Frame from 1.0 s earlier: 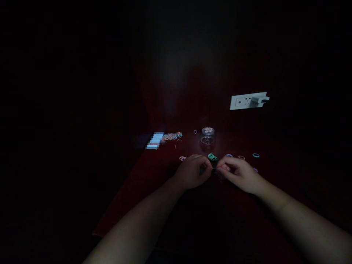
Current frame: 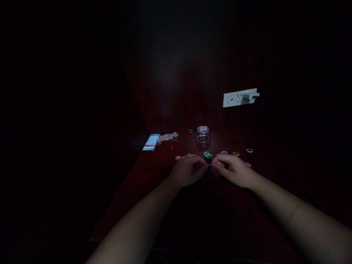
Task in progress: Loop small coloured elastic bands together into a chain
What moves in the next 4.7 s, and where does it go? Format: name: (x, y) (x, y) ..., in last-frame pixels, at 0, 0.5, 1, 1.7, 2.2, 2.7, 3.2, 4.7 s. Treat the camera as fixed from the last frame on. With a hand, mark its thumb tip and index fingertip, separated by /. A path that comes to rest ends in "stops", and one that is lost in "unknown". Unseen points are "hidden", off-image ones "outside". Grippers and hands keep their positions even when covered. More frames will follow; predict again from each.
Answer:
left hand: (206, 167)/(207, 167) (207, 169)/(209, 167) (207, 169)/(206, 169) (206, 168)/(206, 167) (206, 167)/(206, 168) (206, 170)/(205, 171) (203, 169)/(204, 170) (168, 153)/(173, 145)
right hand: (212, 165)/(215, 170) (212, 167)/(215, 171) (211, 167)/(214, 171) (211, 166)/(214, 170) (212, 167)/(214, 169) (211, 167)/(213, 170) (214, 165)/(215, 169) (222, 158)/(217, 161)

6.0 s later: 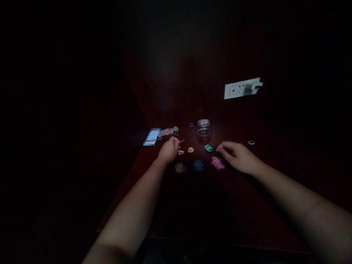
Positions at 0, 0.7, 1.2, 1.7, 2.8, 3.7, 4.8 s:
thin pink elastic band: (182, 142) (208, 152) (210, 156) stops
left hand: (178, 142)/(179, 144) (203, 153)/(203, 155) (206, 156)/(206, 158) (209, 162)/(208, 158) (207, 159)/(207, 159) stops
right hand: (219, 152)/(217, 153) (213, 158)/(212, 157) (212, 158)/(213, 160) (213, 158)/(215, 161) (213, 160)/(214, 162) (214, 160)/(214, 160) (215, 158)/(217, 160)

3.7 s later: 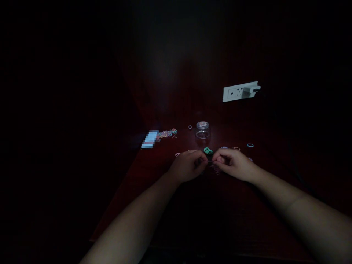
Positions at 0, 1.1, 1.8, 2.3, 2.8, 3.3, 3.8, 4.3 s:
left hand: (206, 163)/(206, 163) (205, 164)/(205, 164) (203, 162)/(203, 162) (206, 163)/(206, 163) (202, 160)/(202, 161) (201, 160)/(202, 160) (190, 152)/(191, 153) (173, 145)/(174, 143)
right hand: (213, 164)/(214, 164) (215, 162)/(217, 164) (215, 161)/(217, 164) (215, 162)/(217, 165) (222, 161)/(223, 163) (223, 162)/(222, 164) (222, 148)/(232, 158) (218, 153)/(229, 159)

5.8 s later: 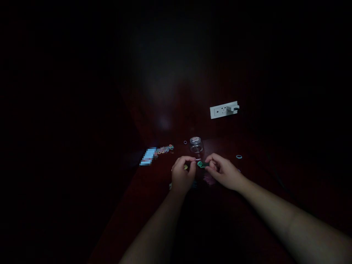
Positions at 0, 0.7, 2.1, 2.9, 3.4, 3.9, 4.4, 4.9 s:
thin pink elastic band: (198, 160) (204, 165) (204, 167) (206, 167) (206, 168) stops
left hand: (193, 160)/(194, 159) (200, 166)/(201, 165) (202, 167)/(203, 166) (202, 168)/(203, 166) (205, 171)/(206, 167) (204, 170)/(206, 170) (204, 172)/(206, 170) (203, 172)/(204, 172)

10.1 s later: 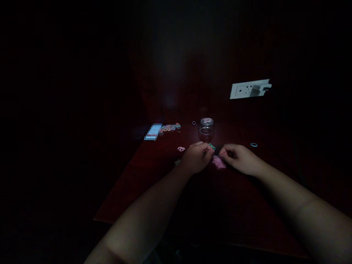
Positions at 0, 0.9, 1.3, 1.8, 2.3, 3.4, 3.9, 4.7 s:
small thin elastic band: hidden hidden hidden hidden hidden (180, 140) (215, 153) (212, 155)
left hand: (212, 150)/(212, 154) (212, 151)/(212, 154) (180, 137)/(183, 137) (178, 138)/(180, 133) (178, 135)/(178, 132) (179, 140)/(178, 139) (212, 157)/(217, 157) (209, 155)/(211, 154)
right hand: (221, 156)/(222, 159) (221, 155)/(220, 158) (222, 152)/(219, 154) (219, 151)/(216, 155) (219, 151)/(216, 155) (219, 151)/(217, 154) (215, 155)/(215, 159) (216, 156)/(216, 159)

